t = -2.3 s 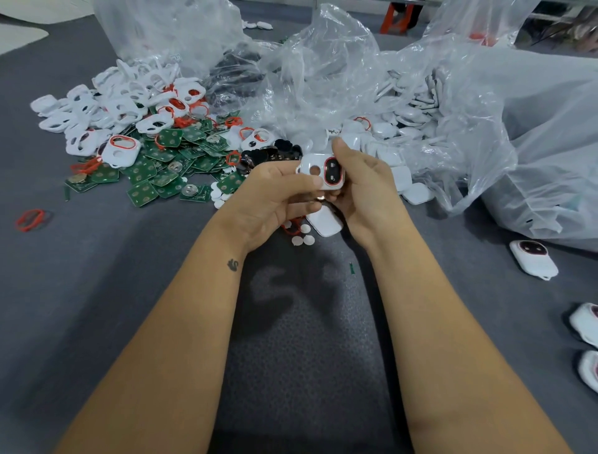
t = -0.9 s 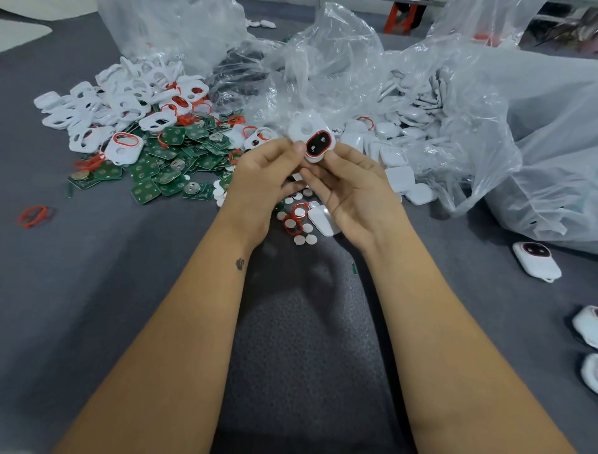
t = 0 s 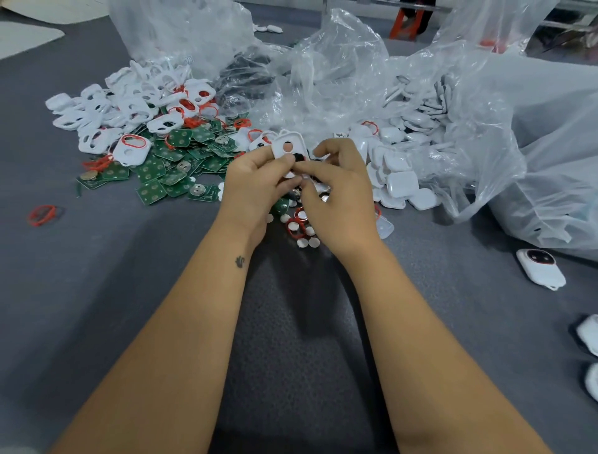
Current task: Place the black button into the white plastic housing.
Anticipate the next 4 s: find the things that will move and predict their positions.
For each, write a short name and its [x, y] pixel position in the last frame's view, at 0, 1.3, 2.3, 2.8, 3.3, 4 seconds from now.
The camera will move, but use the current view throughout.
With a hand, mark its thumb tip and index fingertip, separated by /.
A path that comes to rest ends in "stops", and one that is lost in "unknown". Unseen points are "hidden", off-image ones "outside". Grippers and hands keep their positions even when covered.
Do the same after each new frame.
white plastic housing with black oval insert: [291, 150] [166, 141] [309, 169] [313, 168] stops
left hand: [290, 159]/[298, 161] [175, 148]/[171, 147] [310, 177]/[317, 170] [313, 176]/[324, 165] [314, 177]/[318, 168] [311, 180]/[316, 173]
right hand: [309, 180]/[291, 166] [242, 183]/[233, 182] [333, 170]/[340, 151] [338, 160]/[338, 154] [339, 162]/[350, 152] [334, 172]/[330, 153]

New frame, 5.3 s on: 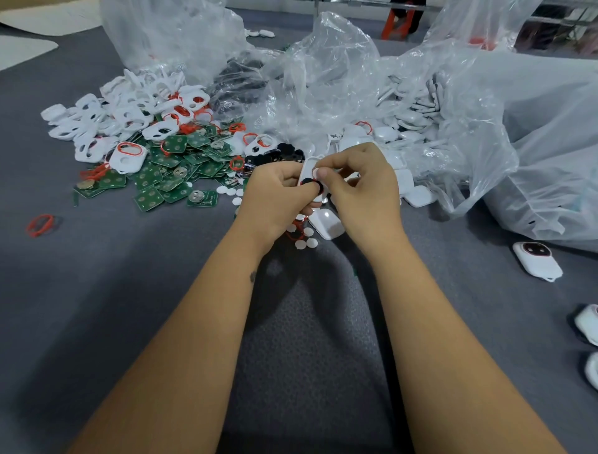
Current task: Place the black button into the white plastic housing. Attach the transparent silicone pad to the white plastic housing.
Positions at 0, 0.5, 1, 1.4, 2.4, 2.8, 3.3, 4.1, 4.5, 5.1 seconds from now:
white plastic housing with black oval insert: [312, 176] [317, 175] [313, 175] [306, 175] [225, 152] [276, 159] [293, 172] [304, 175] [311, 177] [312, 180]
small white round button: [316, 173] [317, 172] [308, 171] [301, 169] [219, 146] [271, 152] [289, 165] hidden hidden hidden
transparent silicone pad: hidden hidden hidden hidden hidden [321, 150] [318, 166] [315, 168] [314, 176] [314, 179]
left hand: [314, 184]/[329, 173] [316, 187]/[330, 175] [317, 187]/[324, 169] [310, 182]/[320, 166] [208, 147]/[220, 145] [259, 145]/[276, 147] [276, 155]/[296, 158] [293, 159]/[314, 158] [297, 160]/[319, 162] [300, 164]/[319, 166]
right hand: [320, 172]/[315, 169] [322, 171]/[331, 157] [320, 172]/[316, 171] [326, 165]/[309, 161] [307, 172]/[303, 176] [337, 154]/[322, 150] [324, 167]/[329, 159] [325, 169]/[326, 165] [329, 173]/[328, 172] [331, 172]/[329, 173]

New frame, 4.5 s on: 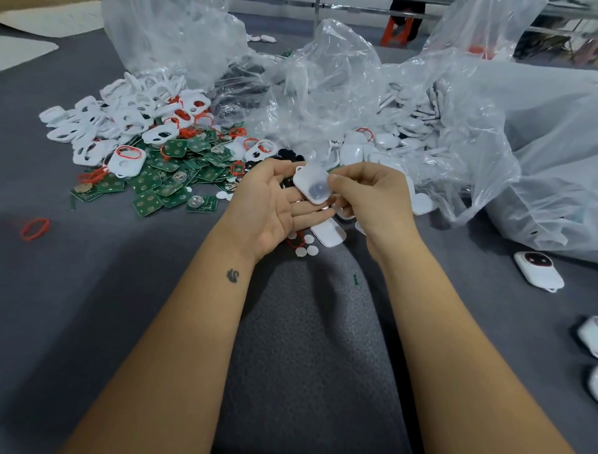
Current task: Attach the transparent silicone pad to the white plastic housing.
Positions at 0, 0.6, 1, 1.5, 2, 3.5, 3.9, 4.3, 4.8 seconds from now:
white plastic housing with black oval insert: [312, 184] [313, 187] [308, 185] [297, 174] [283, 165] [312, 187] [285, 165] [149, 148] [243, 157]
small white round button: hidden hidden [302, 179] [291, 169] [277, 162] hidden hidden hidden hidden
transparent silicone pad: [315, 183] [315, 186] [339, 180] [321, 197] [316, 182] [314, 187] [287, 165] [152, 148] [245, 157]
green circuit board with coin battery: [201, 203] [201, 203] [201, 203] [201, 203] [201, 203] [201, 203] [201, 203] [199, 201] [300, 169]
left hand: [298, 167]/[320, 169] [301, 170]/[321, 173] [300, 171]/[316, 173] [312, 185]/[299, 159] [299, 177]/[281, 154] [305, 182]/[317, 171] [273, 167]/[290, 152] [134, 151]/[144, 129] [231, 162]/[241, 148]
right hand: [330, 180]/[330, 179] [332, 180]/[330, 181] [350, 163]/[341, 166] [322, 186]/[329, 177] [314, 192]/[318, 191] [335, 170]/[330, 163] [321, 173]/[317, 162] [194, 208]/[203, 184] [303, 171]/[301, 164]

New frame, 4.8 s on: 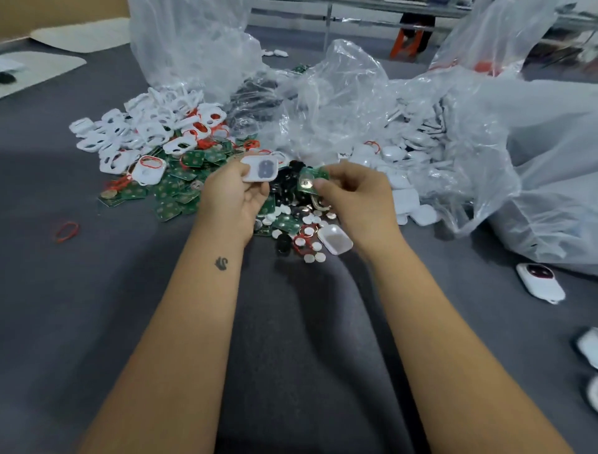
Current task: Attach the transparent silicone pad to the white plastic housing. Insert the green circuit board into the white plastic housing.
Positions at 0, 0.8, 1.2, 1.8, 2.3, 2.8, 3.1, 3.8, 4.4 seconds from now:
white plastic housing with black oval insert: [260, 168] [283, 187] [294, 190] [296, 190] [302, 196] [310, 196] [310, 195] [313, 196] [321, 199]
transparent silicone pad: [262, 168] [285, 187] [296, 191] [297, 190] [302, 193] [310, 194] [310, 194] [315, 196] hidden
green circuit board with coin battery: [312, 181] [347, 196] [358, 189] [346, 192] [334, 201] [337, 211] [336, 211] [342, 191] [323, 196]
left hand: [248, 173]/[258, 160] [271, 184]/[286, 171] [283, 188]/[298, 174] [284, 186]/[298, 175] [321, 195]/[310, 178] [332, 210]/[327, 191] [335, 210]/[328, 198] [287, 176]/[319, 186] [292, 177]/[327, 184]
right hand: [315, 183]/[314, 177] [360, 199]/[351, 193] [369, 190]/[359, 166] [356, 196]/[353, 179] [343, 202]/[337, 188] [346, 202]/[344, 189] [390, 193]/[384, 171] [351, 182]/[345, 185] [335, 184]/[332, 187]

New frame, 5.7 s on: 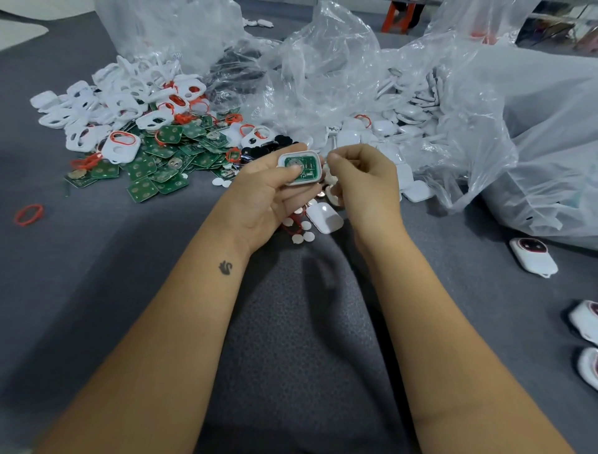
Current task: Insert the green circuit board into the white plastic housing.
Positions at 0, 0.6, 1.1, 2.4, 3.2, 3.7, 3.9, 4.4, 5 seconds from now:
white plastic housing with black oval insert: [300, 168] [302, 179] [302, 180] [301, 165] [302, 172] [300, 174] [303, 174] [254, 143] [266, 148]
green circuit board with coin battery: [301, 168] [307, 179] [308, 181] [302, 165] [302, 172] [301, 174] [304, 174] [254, 143] [267, 148]
white back cover: [324, 217] [324, 217] [324, 217] [324, 217] [324, 217] [324, 217] [324, 217] [324, 217] [314, 172]
left hand: [298, 173]/[306, 152] [295, 171]/[318, 160] [281, 158]/[319, 164] [299, 166]/[312, 147] [298, 171]/[305, 155] [298, 171]/[302, 159] [300, 173]/[305, 157] [251, 148]/[248, 134] [263, 151]/[260, 135]
right hand: [329, 156]/[328, 161] [299, 180]/[299, 166] [302, 182]/[301, 170] [323, 166]/[310, 162] [316, 177]/[310, 173] [322, 174]/[309, 179] [324, 172]/[313, 180] [374, 169]/[365, 180] [320, 194]/[307, 159]

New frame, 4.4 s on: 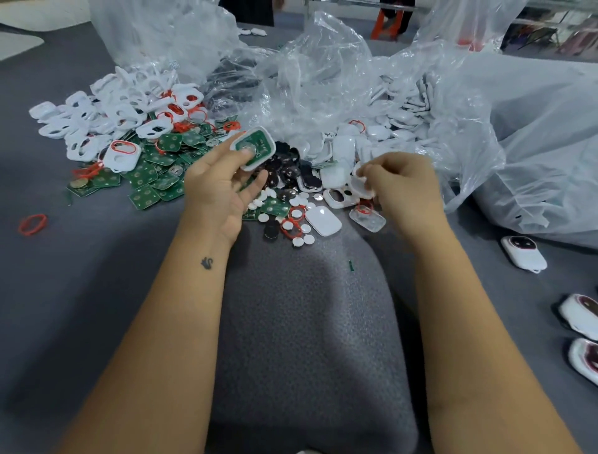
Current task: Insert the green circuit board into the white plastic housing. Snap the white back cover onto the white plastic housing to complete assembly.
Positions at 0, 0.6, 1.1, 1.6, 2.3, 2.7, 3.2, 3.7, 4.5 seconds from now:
white plastic housing with black oval insert: [253, 149] [264, 154] [283, 163] [292, 173] [294, 177] [299, 183] [305, 191] [306, 192] [303, 176]
green circuit board with coin battery: [253, 149] [265, 154] [284, 163] [293, 173] [291, 176] [293, 183] hidden hidden hidden
white back cover: [323, 221] [313, 177] [325, 157] [340, 171] [318, 178] [315, 176] [309, 188] [308, 191] [305, 175]
left hand: [250, 154]/[247, 141] [261, 157]/[258, 141] [279, 163]/[282, 152] [289, 173]/[291, 161] [289, 175]/[295, 163] [301, 179]/[310, 168] [277, 168]/[307, 181] [288, 174]/[308, 182] [297, 178]/[304, 157]
right hand: [369, 173]/[361, 183] [318, 197]/[305, 164] [327, 172]/[316, 144] [339, 175]/[354, 160] [312, 190]/[308, 158] [313, 192]/[309, 162] [310, 201]/[303, 172] [305, 204]/[298, 169] [325, 157]/[308, 179]

